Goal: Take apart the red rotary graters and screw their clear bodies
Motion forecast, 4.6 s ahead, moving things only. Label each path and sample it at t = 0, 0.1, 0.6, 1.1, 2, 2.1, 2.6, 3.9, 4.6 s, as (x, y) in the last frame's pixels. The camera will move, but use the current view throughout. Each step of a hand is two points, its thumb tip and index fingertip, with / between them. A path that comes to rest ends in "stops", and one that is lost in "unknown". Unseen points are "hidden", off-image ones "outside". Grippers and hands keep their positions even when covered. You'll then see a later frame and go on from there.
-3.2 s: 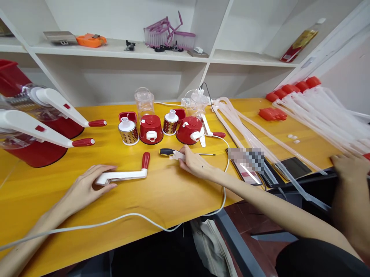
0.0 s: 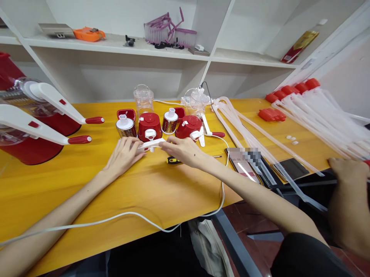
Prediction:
white crank handle with red grip: (146, 148) (140, 149) (138, 149) (147, 148) (174, 163) stops
white plastic handle cover strip: (153, 143) (146, 144) (140, 142) (150, 143) (150, 143) (150, 143) (150, 143) hidden hidden
black and yellow screwdriver: (176, 160) (176, 160) (176, 160) (178, 159) (180, 174) (183, 173) (193, 158) (188, 150) (184, 149)
red grater base: (36, 149) (36, 149) (36, 149) (36, 149) (42, 151) (42, 149) (33, 185) (145, 180) (147, 188)
red food pusher: hidden hidden hidden hidden outside outside outside (137, 116) (143, 119)
clear plastic grater body: (10, 135) (10, 135) (10, 135) (10, 135) outside outside outside (142, 145) (147, 146)
steel grater drum with white ends: hidden hidden hidden hidden outside outside outside (145, 151) (148, 155)
white crank handle with red grip: (42, 130) (42, 130) (42, 130) (42, 130) (43, 127) (42, 126) (22, 167) (158, 182) (155, 191)
left hand: (143, 151)/(142, 145) (139, 153)/(136, 146) (139, 154)/(130, 150) (134, 151)/(131, 152) (48, 135)/(10, 134) (47, 134)/(5, 137) (44, 176)/outside (154, 177)/(141, 165) (154, 183)/(145, 163)
right hand: (164, 149)/(160, 146) (155, 144)/(151, 141) (144, 142)/(140, 138) (183, 166)/(181, 153) (180, 167)/(177, 156) (181, 166)/(178, 155) (189, 153)/(189, 144) (185, 150)/(184, 142) (186, 150)/(185, 145)

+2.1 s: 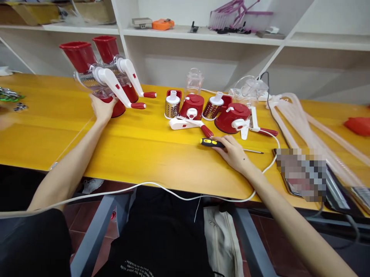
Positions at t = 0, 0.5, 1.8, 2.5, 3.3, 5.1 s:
black and yellow screwdriver: (218, 144) (231, 136) (226, 133) (222, 131) (222, 131) (257, 150)
red grater base: (114, 107) (107, 127) (178, 146) (179, 151) (186, 152) (179, 153)
red food pusher: (79, 56) (64, 68) (188, 85) (193, 88) (193, 90) (250, 29)
clear plastic grater body: (91, 79) (81, 95) (185, 114) (188, 116) (188, 116) (194, 104)
steel grater drum with white ends: (90, 80) (78, 92) (187, 117) (188, 121) (186, 121) (193, 116)
white crank handle with red grip: (119, 89) (106, 110) (189, 150) (185, 155) (180, 155) (191, 159)
left hand: (119, 97)/(100, 93) (114, 122)/(92, 112) (187, 146)/(178, 133) (186, 149)/(182, 133) (191, 149)/(182, 140) (186, 151)/(182, 127)
right hand: (214, 148)/(212, 139) (225, 138)/(227, 131) (222, 135)/(222, 129) (224, 135)/(222, 132) (226, 131)/(225, 133) unknown

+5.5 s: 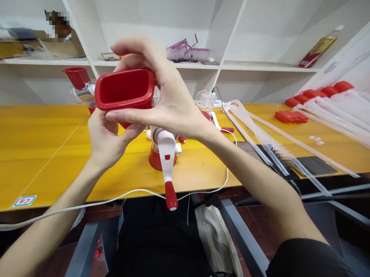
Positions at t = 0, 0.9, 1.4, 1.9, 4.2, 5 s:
red grater base: (158, 160) (158, 160) (158, 160) (159, 159) (166, 140) (166, 140)
red food pusher: (125, 91) (119, 141) stops
clear plastic grater body: (160, 133) (160, 133) (162, 117) (162, 118) (152, 155) (158, 154)
steel grater drum with white ends: (164, 126) (163, 126) (163, 126) (165, 126) (154, 159) (157, 161)
white crank handle with red grip: (168, 162) (168, 162) (167, 163) (169, 162) (193, 177) (192, 175)
left hand: (145, 129)/(134, 109) (125, 155)/(115, 138) (154, 159)/(148, 145) (169, 156)/(160, 140) (146, 161)/(147, 158) (155, 165)/(154, 160)
right hand: (105, 120)/(110, 47) (184, 137)/(181, 137) (158, 153)/(176, 128) (170, 145)/(174, 129) (177, 175)/(169, 168) (190, 160)/(186, 180)

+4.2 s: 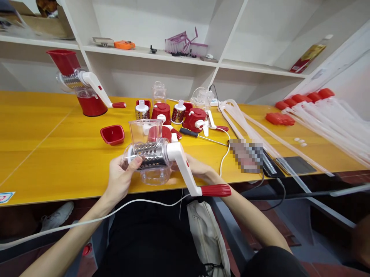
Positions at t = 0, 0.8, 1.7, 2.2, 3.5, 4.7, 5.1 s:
clear plastic grater body: (148, 150) (153, 150) (151, 155) (148, 151) (176, 150) (181, 155) (182, 156)
steel grater drum with white ends: (149, 155) (154, 156) (152, 159) (148, 155) (112, 157) (132, 138) (128, 138)
white crank handle with red grip: (188, 174) (187, 172) (190, 176) (201, 170) (205, 153) (208, 159) (209, 161)
left hand: (141, 156)/(142, 153) (150, 161)/(149, 156) (144, 160)/(144, 154) (139, 155)/(140, 152) (103, 153)/(103, 160) (143, 150)/(136, 134) (167, 142)/(165, 125)
right hand: (172, 172)/(164, 165) (186, 157)/(181, 176) (189, 165)/(177, 179) (203, 158)/(192, 174) (185, 157)/(196, 158) (191, 165)/(197, 158) (191, 170)/(195, 157)

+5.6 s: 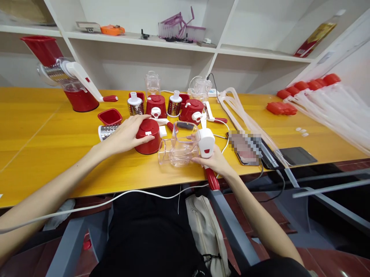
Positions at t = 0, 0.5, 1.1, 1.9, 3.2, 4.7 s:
clear plastic grater body: (178, 147) (182, 152) (161, 141) (95, 149) (95, 145) (95, 145)
white crank handle with red grip: (207, 152) (211, 152) (169, 158) (194, 146) (171, 163) (171, 156)
white plastic handle cover strip: hidden hidden hidden hidden (174, 162) (174, 153)
left hand: (154, 137)/(149, 117) (195, 153)/(192, 124) (152, 167)/(148, 150) (117, 166)/(112, 149) (157, 151)/(162, 156) (167, 166)/(157, 155)
right hand: (189, 161)/(194, 150) (192, 160)/(198, 152) (170, 168)/(156, 132) (181, 147)/(186, 143) (174, 170)/(168, 154) (185, 151)/(186, 160)

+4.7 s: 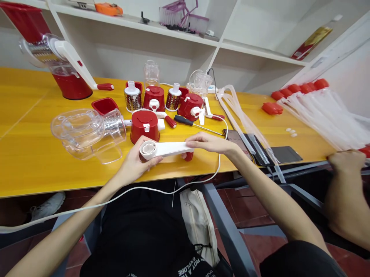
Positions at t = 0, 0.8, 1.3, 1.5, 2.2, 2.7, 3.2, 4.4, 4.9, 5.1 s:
white crank handle with red grip: (169, 149) (167, 148) (168, 154) (168, 155) (169, 155) (170, 158) (171, 154) (190, 138) (179, 134) (180, 134)
white plastic handle cover strip: (172, 147) (172, 145) (170, 151) (170, 152) (169, 152) (169, 151) (183, 125) (184, 133) (175, 128) (175, 129)
left hand: (165, 160)/(155, 149) (165, 157)/(153, 148) (164, 157)/(150, 152) (164, 159)/(152, 152) (166, 159)/(154, 152) (165, 160)/(154, 155) (165, 159)/(155, 152) (163, 158)/(160, 148) (144, 171)/(147, 169) (84, 174)/(65, 171)
right hand: (184, 145)/(183, 155) (184, 144)/(179, 144) (155, 149)/(156, 150) (157, 148)/(156, 150) (156, 153)/(153, 148) (161, 145)/(164, 142) (176, 111)/(173, 113) (184, 140)/(188, 135) (173, 133)/(173, 121) (177, 132)/(176, 120)

